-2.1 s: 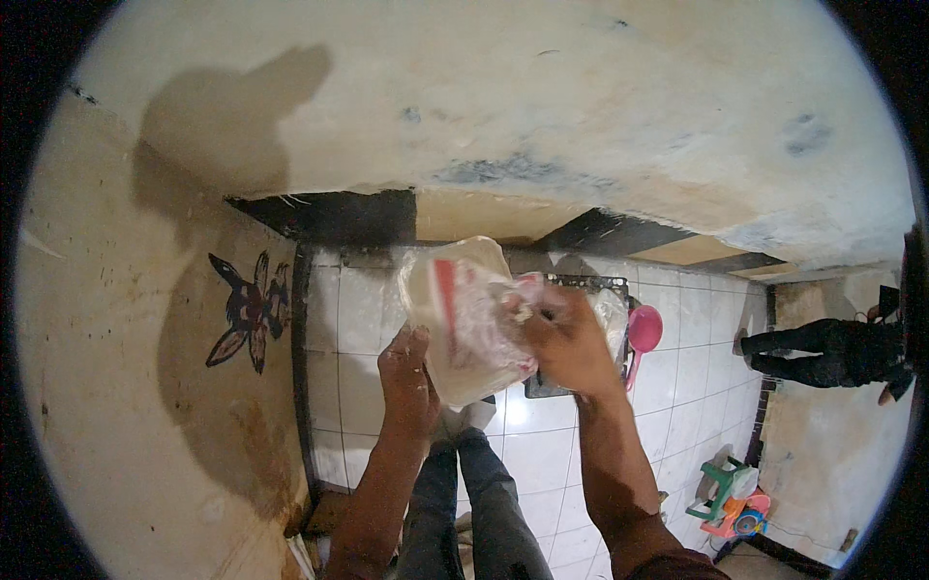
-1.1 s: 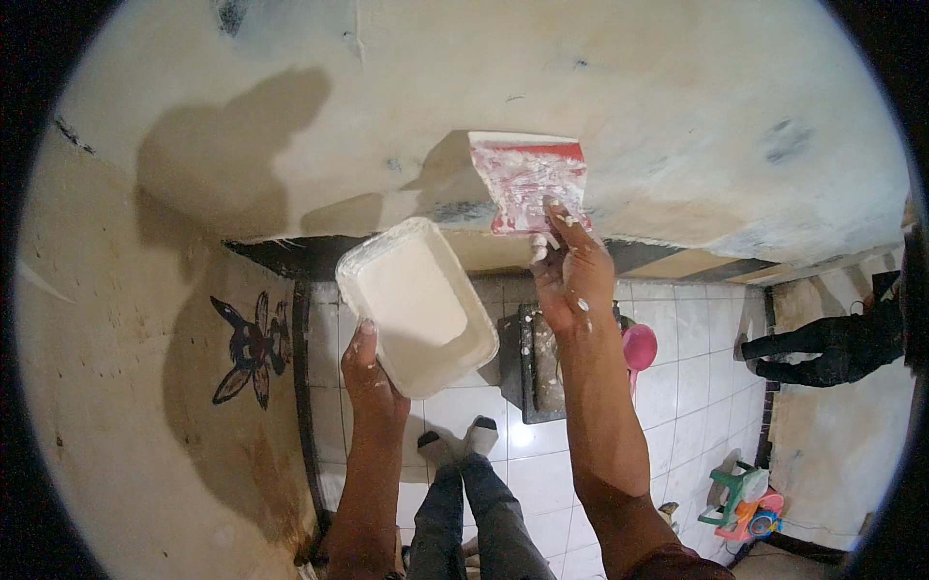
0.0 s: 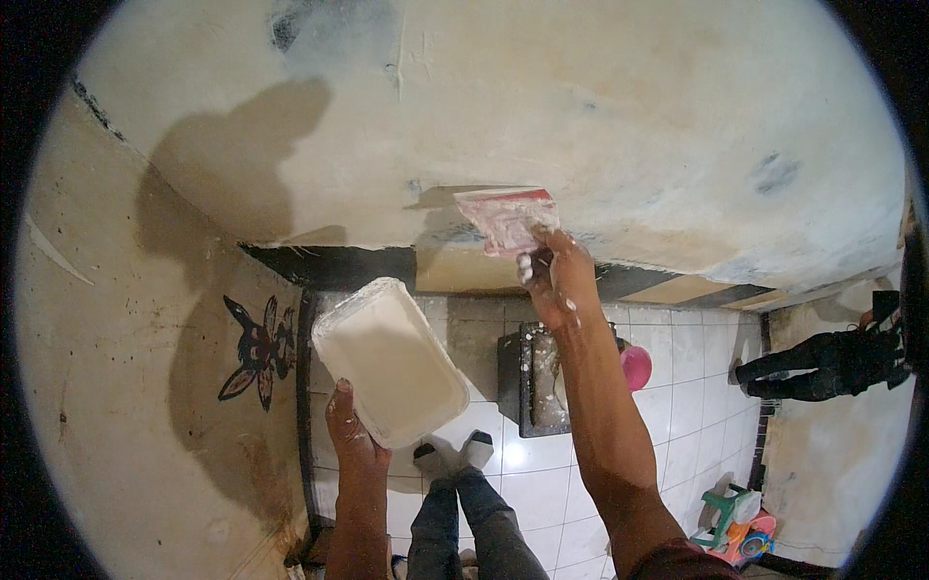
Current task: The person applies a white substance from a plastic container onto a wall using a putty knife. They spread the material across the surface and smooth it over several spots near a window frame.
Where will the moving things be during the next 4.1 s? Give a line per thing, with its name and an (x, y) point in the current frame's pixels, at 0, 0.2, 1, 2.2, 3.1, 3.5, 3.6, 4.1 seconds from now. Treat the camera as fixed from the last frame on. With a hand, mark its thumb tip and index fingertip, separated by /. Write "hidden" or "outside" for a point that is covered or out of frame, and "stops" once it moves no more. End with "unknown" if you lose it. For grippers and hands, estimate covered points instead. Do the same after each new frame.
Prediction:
red putty knife: (514, 222) (495, 169) (594, 165) (445, 130) (518, 71) (735, 183) (683, 156) (481, 123)
right hand: (543, 224)/(536, 228) (551, 167)/(542, 171) (588, 212)/(596, 189) (479, 207)/(445, 185) (554, 140)/(516, 115) (723, 229)/(711, 203) (674, 215)/(659, 188) (500, 196)/(474, 166)

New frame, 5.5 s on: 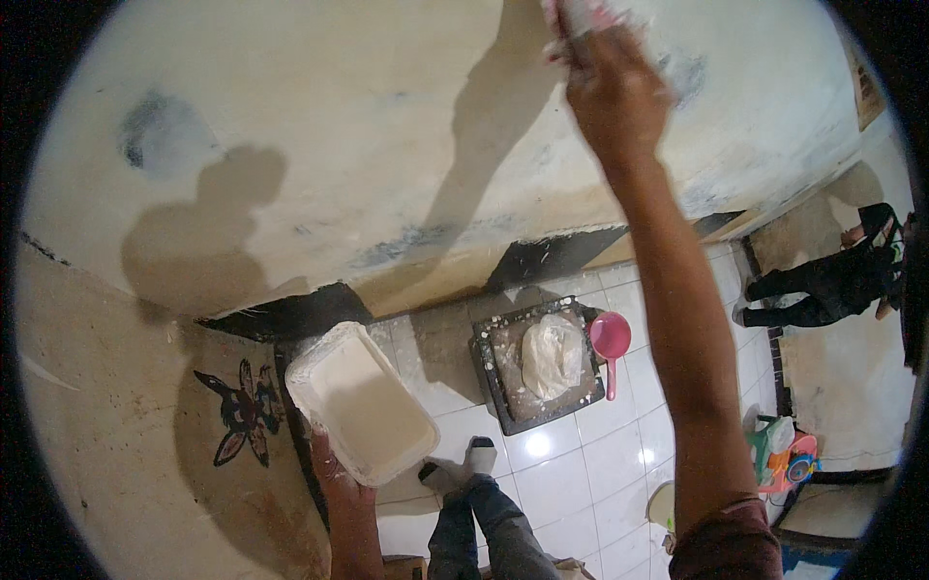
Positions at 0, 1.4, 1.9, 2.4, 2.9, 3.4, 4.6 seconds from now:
white rectangular plastic container: (361, 403) (295, 454) (307, 448) (315, 452) (375, 407) (425, 395) (395, 415)
red putty knife: (576, 20) (314, 302) (421, 154) (346, 348) (531, 305) (500, 211) (488, 171)
left hand: (315, 427)/(335, 397) (260, 484)/(277, 454) (270, 475)/(288, 447) (278, 482)/(296, 460) (330, 429)/(350, 409) (379, 413)/(397, 395) (347, 444)/(364, 415)
right hand: (576, 73)/(569, 61) (315, 328)/(317, 306) (392, 186)/(404, 165) (354, 372)/(358, 358) (554, 328)/(549, 319) (528, 219)/(515, 218) (525, 169)/(517, 177)

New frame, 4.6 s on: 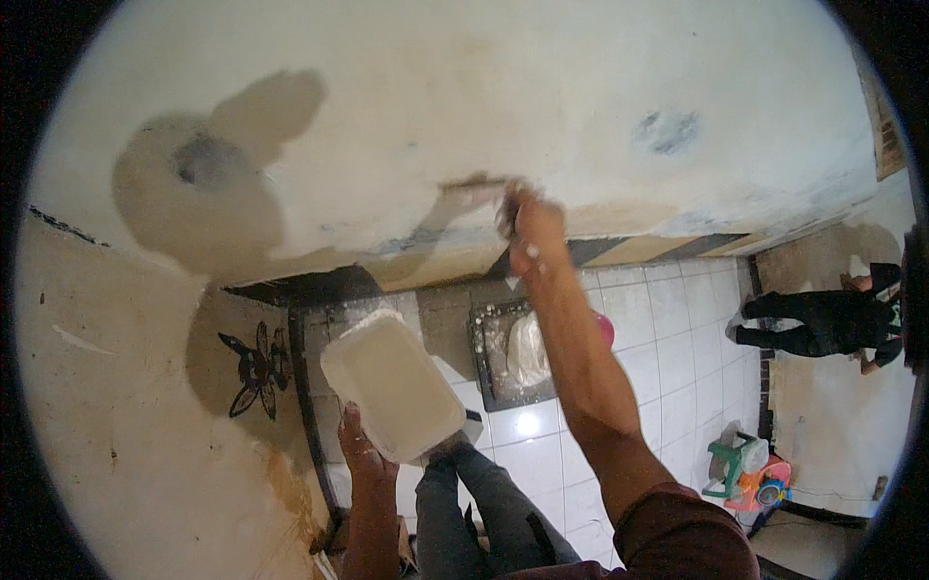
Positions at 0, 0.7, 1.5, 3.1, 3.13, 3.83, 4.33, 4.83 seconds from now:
white rectangular plastic container: (392, 386) (392, 397) (382, 422) (508, 409) (507, 407) (434, 358) (276, 351) (223, 351)
red putty knife: (486, 190) (509, 226) (517, 242) (533, 410) (545, 404) (569, 284) (549, 166) (628, 147)
left hand: (352, 406)/(367, 383) (344, 416)/(362, 392) (337, 442)/(354, 415) (451, 416)/(460, 383) (450, 416)/(461, 381) (373, 387)/(395, 348) (212, 373)/(247, 334) (166, 368)/(203, 334)
right hand: (519, 191)/(511, 197) (517, 233)/(515, 231) (527, 247)/(525, 240) (582, 404)/(576, 399) (591, 403)/(584, 397) (602, 312)/(591, 290) (558, 180)/(558, 176) (642, 171)/(640, 155)

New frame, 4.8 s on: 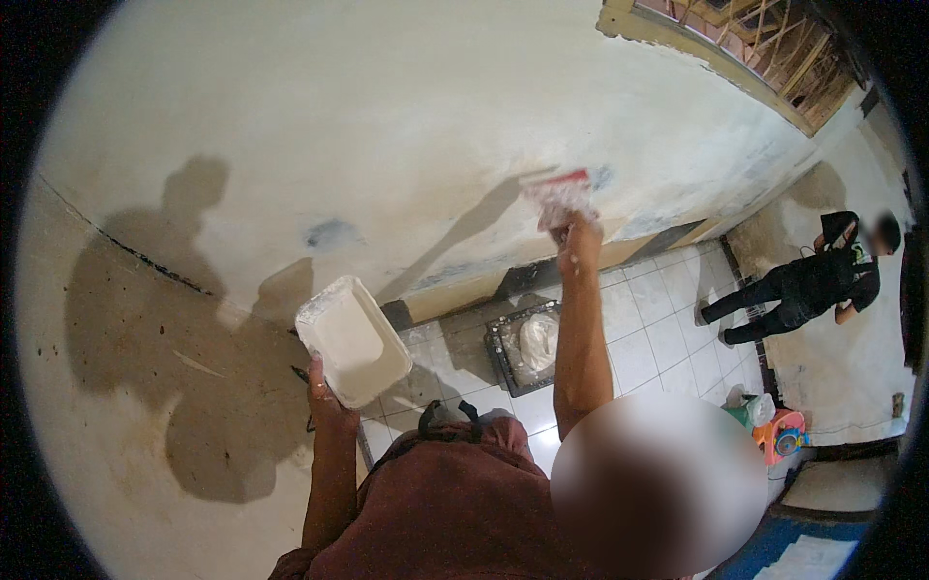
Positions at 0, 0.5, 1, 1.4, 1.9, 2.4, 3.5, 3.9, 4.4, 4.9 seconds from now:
white rectangular plastic container: (353, 341) (339, 343) (352, 344) (364, 346) (388, 343) (386, 350) (365, 356) (369, 356) (369, 354) (376, 352)
red putty knife: (560, 197) (518, 187) (539, 221) (539, 115) (537, 190) (536, 202) (464, 201) (484, 182) (465, 191) (510, 191)
left hand: (313, 355)/(332, 336) (302, 359)/(319, 340) (315, 361)/(329, 340) (327, 367)/(343, 348) (350, 367)/(362, 343) (349, 378)/(358, 351) (329, 380)/(339, 358) (331, 379)/(342, 357) (330, 375)/(343, 354) (340, 369)/(349, 352)
right hand: (570, 208)/(568, 200) (526, 186)/(523, 184) (551, 226)/(546, 222) (556, 123)/(552, 115) (541, 187)/(538, 181) (544, 204)/(539, 197) (452, 235)/(469, 210) (469, 211)/(482, 192) (460, 228)/(472, 200) (495, 211)/(513, 195)

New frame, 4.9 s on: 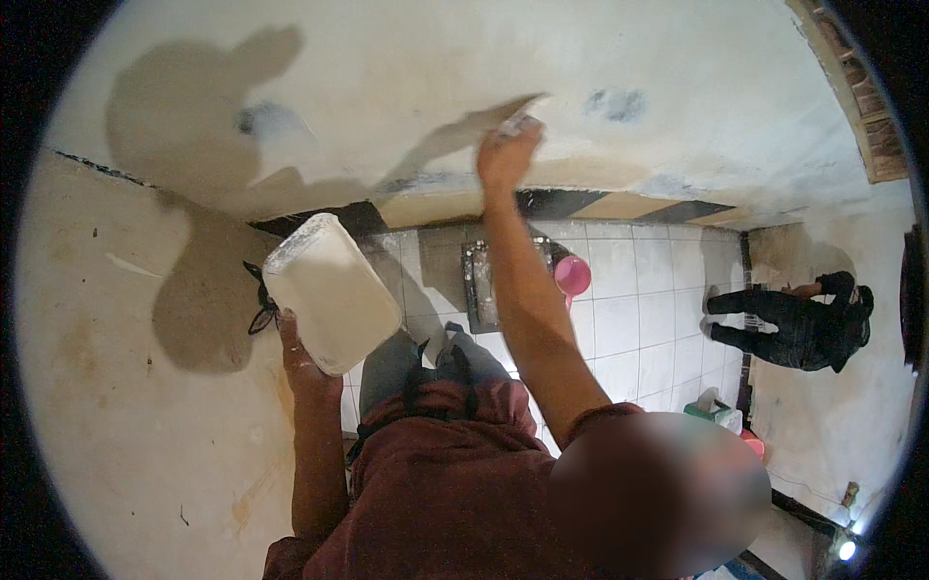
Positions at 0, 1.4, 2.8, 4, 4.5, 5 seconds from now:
white rectangular plastic container: (331, 294) (324, 311) (313, 337) (322, 329) (316, 324) (376, 291)
red putty knife: (524, 117) (533, 105) (480, 114) (310, 80) (293, 82) (376, 241)
left hand: (286, 316)/(303, 291) (280, 330)/(300, 311) (277, 363)/(293, 337) (284, 351)/(304, 327) (280, 345)/(296, 322) (331, 305)/(353, 286)
right hand: (501, 136)/(527, 122) (502, 120)/(535, 110) (445, 127)/(467, 124) (293, 118)/(293, 104) (286, 112)/(282, 89) (407, 244)/(419, 222)

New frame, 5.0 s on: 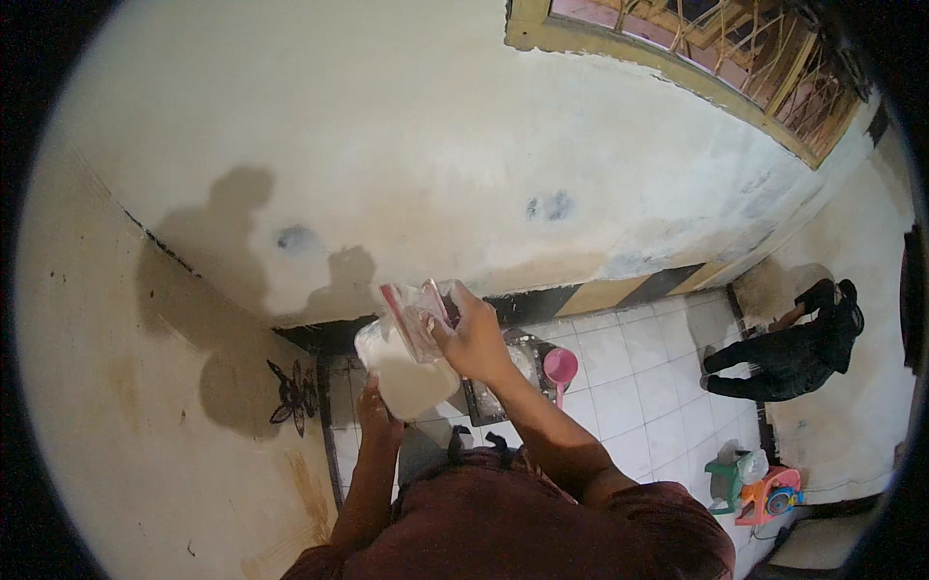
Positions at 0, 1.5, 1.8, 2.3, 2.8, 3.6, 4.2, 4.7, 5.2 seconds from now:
white rectangular plastic container: (406, 368) (432, 399) (442, 404) (487, 372) (532, 306) (495, 293) (467, 308) (478, 312) (493, 310)
red putty knife: (415, 315) (466, 399) (481, 407) (534, 362) (576, 284) (650, 157) (646, 110) (603, 155) (633, 197)
left hand: (372, 376)/(388, 365) (391, 403)/(403, 396) (401, 406)/(414, 400) (443, 375)/(454, 366) (497, 313)/(508, 301) (462, 300)/(471, 285) (434, 319)/(441, 301) (442, 327)/(448, 310) (460, 324)/(465, 306)
right hand: (435, 316)/(442, 303) (498, 405)/(500, 391) (507, 419)/(509, 403) (559, 374)/(561, 359) (601, 293)/(590, 284) (666, 162)/(660, 156) (670, 106)/(668, 108) (625, 145)/(624, 146) (652, 192)/(648, 188)

